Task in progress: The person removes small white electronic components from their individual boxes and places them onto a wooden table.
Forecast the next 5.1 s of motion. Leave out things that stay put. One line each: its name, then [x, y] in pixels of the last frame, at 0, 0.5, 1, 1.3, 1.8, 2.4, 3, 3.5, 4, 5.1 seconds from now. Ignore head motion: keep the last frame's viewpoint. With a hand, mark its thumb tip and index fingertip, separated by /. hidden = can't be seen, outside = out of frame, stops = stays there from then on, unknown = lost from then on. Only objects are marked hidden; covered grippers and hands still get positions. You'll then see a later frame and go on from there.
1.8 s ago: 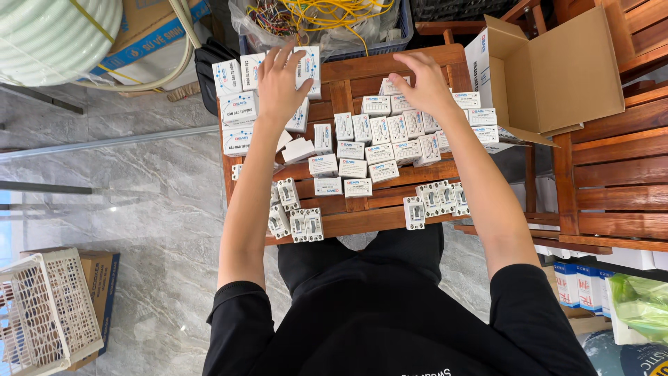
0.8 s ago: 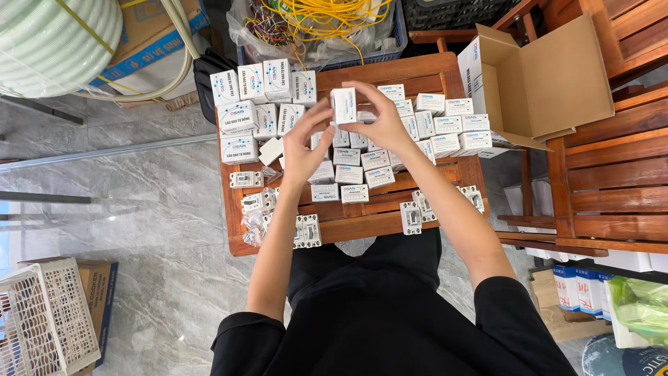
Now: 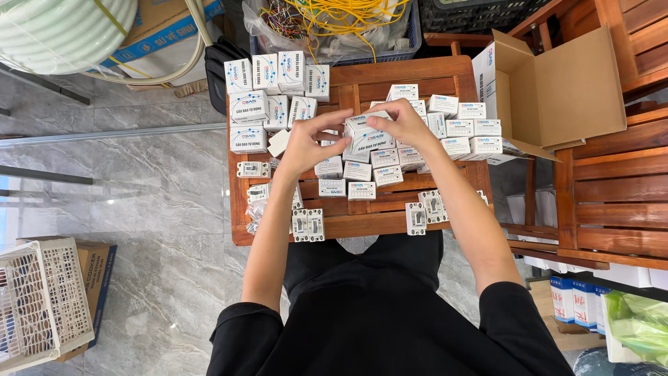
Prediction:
small white printed product box: [367, 133] [366, 137] [360, 123] [343, 111] [348, 116] [360, 107] [356, 112] [335, 90] [338, 100] [339, 90]
white circuit breaker: [416, 218] [416, 218] [416, 218] [416, 218] [416, 218] [416, 218] [416, 218] [416, 218] [416, 218] [366, 105]
left hand: [349, 141]/[350, 110] [333, 135]/[349, 113] [327, 105]/[350, 101] [345, 114]/[335, 91] [348, 141]/[344, 86] [347, 126]/[343, 87] [333, 121]/[335, 89] [336, 113]/[313, 73] [338, 118]/[321, 84] [364, 121]/[362, 103]
right hand: [364, 122]/[359, 117] [366, 122]/[365, 129] [370, 112]/[355, 117] [363, 114]/[363, 96] [358, 120]/[363, 100] [378, 106]/[373, 95] [374, 104]/[375, 105] [353, 86]/[355, 74] [367, 126]/[375, 108] [347, 129]/[360, 84]

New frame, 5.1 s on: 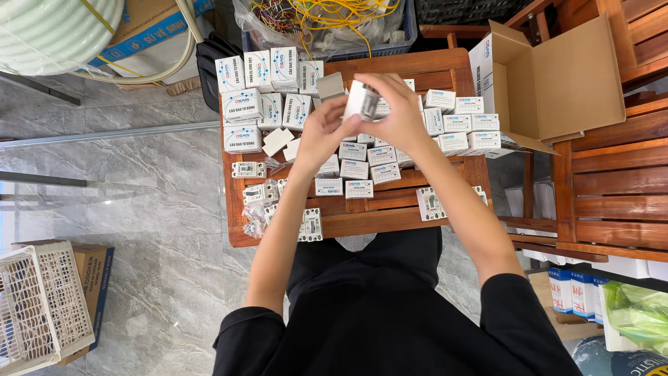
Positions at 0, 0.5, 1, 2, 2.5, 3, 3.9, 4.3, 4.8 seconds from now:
small white printed product box: [331, 89] [331, 89] [331, 89] [331, 89] [331, 89] [331, 89] [336, 83] [356, 93] [348, 91]
white circuit breaker: [362, 101] [346, 95] [354, 98] [357, 109] [358, 112] [357, 126] [390, 90] [399, 80] [382, 94]
left hand: [360, 117]/[358, 99] [347, 96]/[332, 78] [354, 108]/[330, 84] [355, 128]/[338, 109] [361, 131]/[346, 116] [357, 135]/[337, 99] [337, 105]/[328, 80] [357, 117]/[343, 83] [358, 121]/[342, 85]
right hand: [343, 127]/[355, 79] [354, 86]/[351, 73] [363, 96]/[364, 77] [350, 130]/[373, 80] [365, 120]/[380, 83] [348, 141]/[355, 90] [404, 86]/[394, 76] [412, 83]/[413, 63] [374, 102]/[393, 63]

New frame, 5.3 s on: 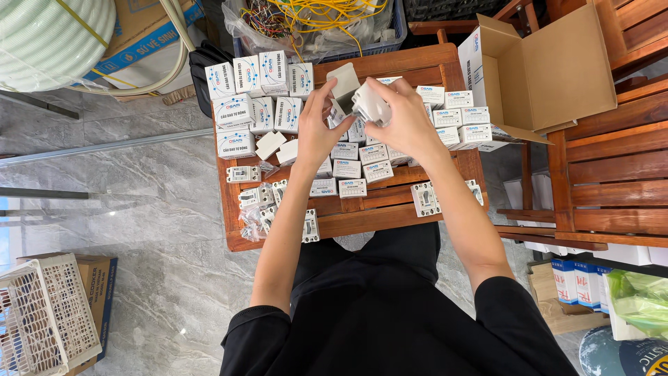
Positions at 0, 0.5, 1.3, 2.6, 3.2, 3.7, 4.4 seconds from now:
white circuit breaker: [371, 104] [363, 84] [353, 94] [345, 106] [346, 109] hidden hidden
tiny clear bag of screws: [266, 166] [266, 166] [266, 166] [266, 171] [302, 116] hidden hidden
left hand: [352, 117]/[334, 81] [355, 117]/[337, 81] [348, 117]/[329, 82] [267, 173]/[265, 169] [303, 117]/[302, 103] [329, 109]/[333, 106] [332, 112]/[337, 105]
right hand: [367, 123]/[372, 76] [355, 106]/[373, 63] [348, 103]/[354, 74] [339, 121]/[347, 98] stops

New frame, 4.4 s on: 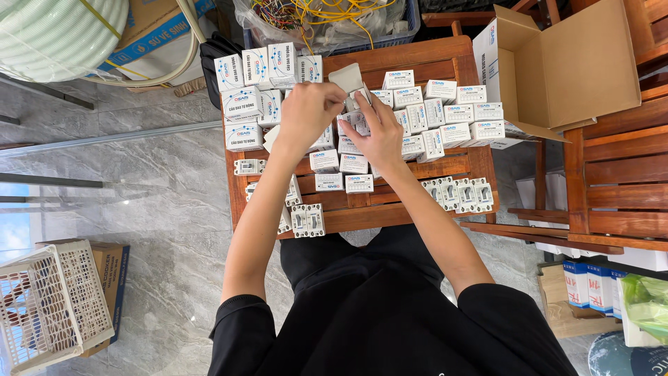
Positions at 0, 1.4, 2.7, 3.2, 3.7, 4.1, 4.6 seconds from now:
small white printed product box: [350, 89] [347, 98] [343, 102] [347, 103] [352, 69] [370, 83] [370, 82]
small white printed product box: [309, 69] [309, 69] [309, 69] [309, 69] [309, 69] [309, 69] [323, 73]
left hand: [339, 106]/[344, 99] [348, 109]/[341, 96] [338, 109]/[342, 104] [343, 117]/[346, 109] [303, 112]/[307, 97] [299, 89]/[299, 79] [317, 97]/[322, 49]
right hand: [341, 118]/[356, 94] [355, 95]/[350, 82] [356, 106]/[351, 104] [353, 120]/[355, 108] [360, 73]/[348, 49] [359, 88]/[363, 67] [362, 85]/[361, 48]

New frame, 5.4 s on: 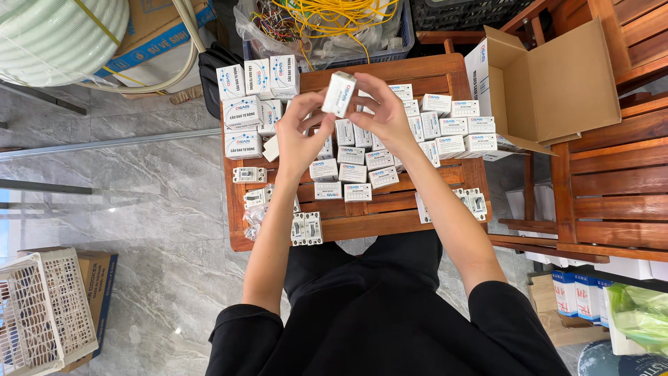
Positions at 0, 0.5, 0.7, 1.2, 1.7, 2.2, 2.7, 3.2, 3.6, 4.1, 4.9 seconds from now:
small white printed product box: [339, 94] [333, 104] [331, 103] [334, 110] [331, 106] [348, 117] [338, 115] [344, 108] [333, 98] [322, 98] [329, 104]
left hand: [337, 116]/[327, 101] [347, 126]/[339, 96] [345, 126]/[343, 98] [341, 122]/[326, 90] [338, 118]/[317, 87] [341, 122]/[328, 104] [338, 108]/[317, 102] [319, 108]/[324, 105] [310, 99]/[304, 97] [303, 98]/[310, 87] [325, 111]/[317, 97]
right hand: [346, 115]/[357, 75] [351, 112]/[352, 81] [352, 118]/[349, 87] [362, 122]/[345, 87] [350, 113]/[354, 77] [368, 89]/[359, 85] [338, 130]/[350, 92] [370, 100]/[365, 81] [355, 86]/[350, 69] [346, 92]/[337, 78] [443, 182]/[477, 155]

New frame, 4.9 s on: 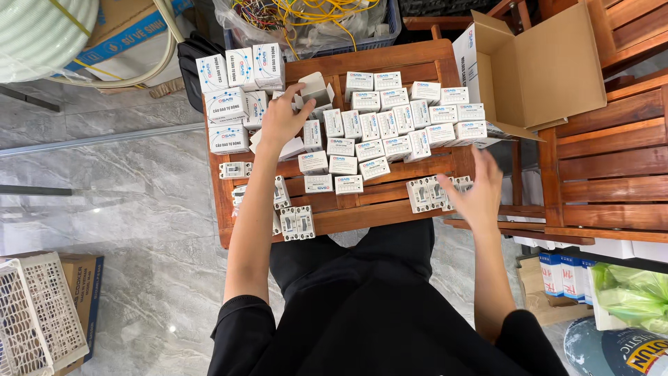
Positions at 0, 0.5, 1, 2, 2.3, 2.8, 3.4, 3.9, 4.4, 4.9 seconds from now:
white circuit breaker: [464, 188] [413, 189] [418, 191] [320, 102] [327, 107] [321, 108] [327, 118] [355, 113] [327, 90] [346, 83]
white circuit breaker: [419, 195] [371, 200] stops
white circuit breaker: [434, 192] [386, 194] stops
white circuit breaker: [448, 195] [400, 194] [397, 200] stops
left hand: [312, 103]/[303, 88] [313, 101]/[303, 86] [304, 90]/[292, 73] [318, 109]/[305, 93] [338, 123]/[309, 95] [324, 123]/[301, 102] [315, 118]/[306, 100] [306, 108]/[297, 91] [317, 112]/[303, 96] [324, 115]/[309, 98]
right hand: [434, 172]/[467, 144] [370, 196]/[404, 169] [426, 180]/[427, 178] [323, 127]/[334, 90] [324, 129]/[348, 83] [351, 112]/[340, 90] [336, 123]/[339, 107] [353, 112]/[351, 88] [314, 90]/[338, 65] [328, 88]/[355, 59]

